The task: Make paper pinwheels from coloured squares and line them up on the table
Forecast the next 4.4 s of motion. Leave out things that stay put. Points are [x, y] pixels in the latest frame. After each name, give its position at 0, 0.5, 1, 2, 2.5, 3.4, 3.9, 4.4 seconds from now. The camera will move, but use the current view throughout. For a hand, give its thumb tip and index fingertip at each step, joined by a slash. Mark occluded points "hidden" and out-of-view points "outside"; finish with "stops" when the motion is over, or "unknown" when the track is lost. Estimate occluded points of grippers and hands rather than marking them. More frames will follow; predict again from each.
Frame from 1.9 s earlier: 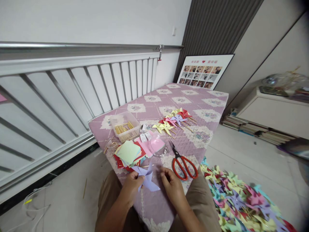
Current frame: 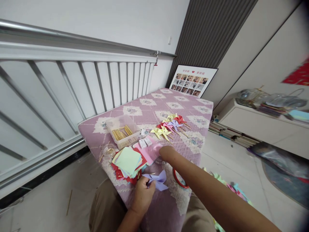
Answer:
clear plastic bag of pins: hidden [157, 155] [157, 155] [157, 155] [157, 154] [158, 155] [160, 154] [165, 155]

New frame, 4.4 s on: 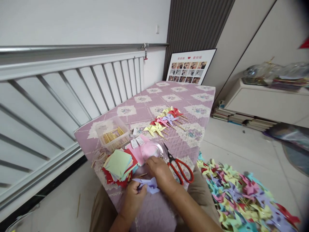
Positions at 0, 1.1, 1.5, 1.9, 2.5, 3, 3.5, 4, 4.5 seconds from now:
lavender paper pinwheel: [148, 184] [149, 187] [150, 186] [151, 185] [151, 185] [150, 184] [143, 178] [139, 177] [140, 176]
clear plastic bag of pins: [154, 153] [153, 156] [153, 154] [153, 155] [148, 162] [147, 164] [150, 155] [154, 158] [154, 158]
left hand: [144, 184]/[147, 183] [146, 186]/[149, 185] [146, 186]/[149, 187] [147, 186]/[150, 184] [145, 186]/[150, 185] [144, 186]/[150, 183] [140, 180]/[143, 175] [137, 177]/[139, 176] [137, 178]/[139, 180]
right hand: [148, 165]/[146, 165] [145, 169]/[146, 169] [147, 165]/[147, 166] [153, 157]/[153, 161] [152, 158]/[152, 162] [150, 161]/[150, 165] [150, 163]/[150, 166] [155, 180]/[152, 181] [155, 188]/[152, 192]

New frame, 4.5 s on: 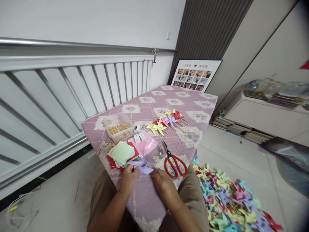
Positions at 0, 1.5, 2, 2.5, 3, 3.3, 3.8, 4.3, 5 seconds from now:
lavender paper pinwheel: [141, 166] [141, 165] [146, 169] [147, 169] stops
left hand: [139, 166]/[140, 168] [140, 165]/[140, 167] [145, 169]/[145, 172] [146, 171]/[143, 176] [147, 174]/[146, 177] [146, 174]/[146, 177] [146, 174]/[146, 178] [146, 175]/[147, 178] [146, 174]/[147, 175]
right hand: [154, 177]/[151, 179] [157, 176]/[157, 179] [158, 174]/[161, 180] [152, 176]/[150, 180] [151, 176]/[149, 179] [151, 175]/[150, 179] [151, 176]/[150, 178] [151, 176]/[150, 179] [149, 175]/[152, 175]

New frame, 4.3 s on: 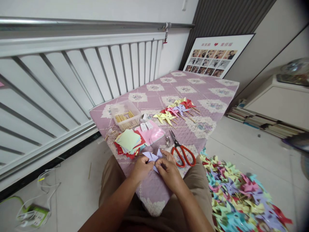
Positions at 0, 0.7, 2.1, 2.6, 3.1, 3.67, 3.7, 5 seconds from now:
lavender paper pinwheel: [154, 159] [154, 159] [157, 163] [157, 163] [156, 162] [153, 162] [152, 162] [138, 165]
left hand: [152, 162]/[153, 165] [153, 161]/[154, 162] [152, 164]/[155, 162] [153, 165]/[155, 163] [153, 164]/[156, 163] [152, 162]/[153, 160] [151, 162]/[151, 159] [137, 164]/[137, 167]
right hand: [158, 164]/[157, 167] [156, 163]/[158, 163] [156, 164]/[155, 164] [156, 165]/[155, 164] [157, 163]/[155, 163] [164, 159]/[161, 162] [166, 158]/[163, 161] [153, 160]/[152, 163]

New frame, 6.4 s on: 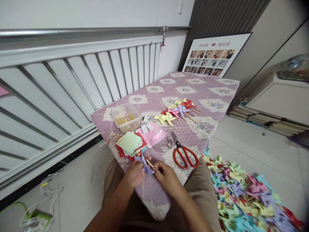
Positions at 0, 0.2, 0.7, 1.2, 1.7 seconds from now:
left hand: [144, 163]/[145, 159] [144, 164]/[145, 163] [143, 165]/[143, 166] stops
right hand: [153, 168]/[155, 173] [153, 166]/[155, 172] [148, 169]/[150, 174] stops

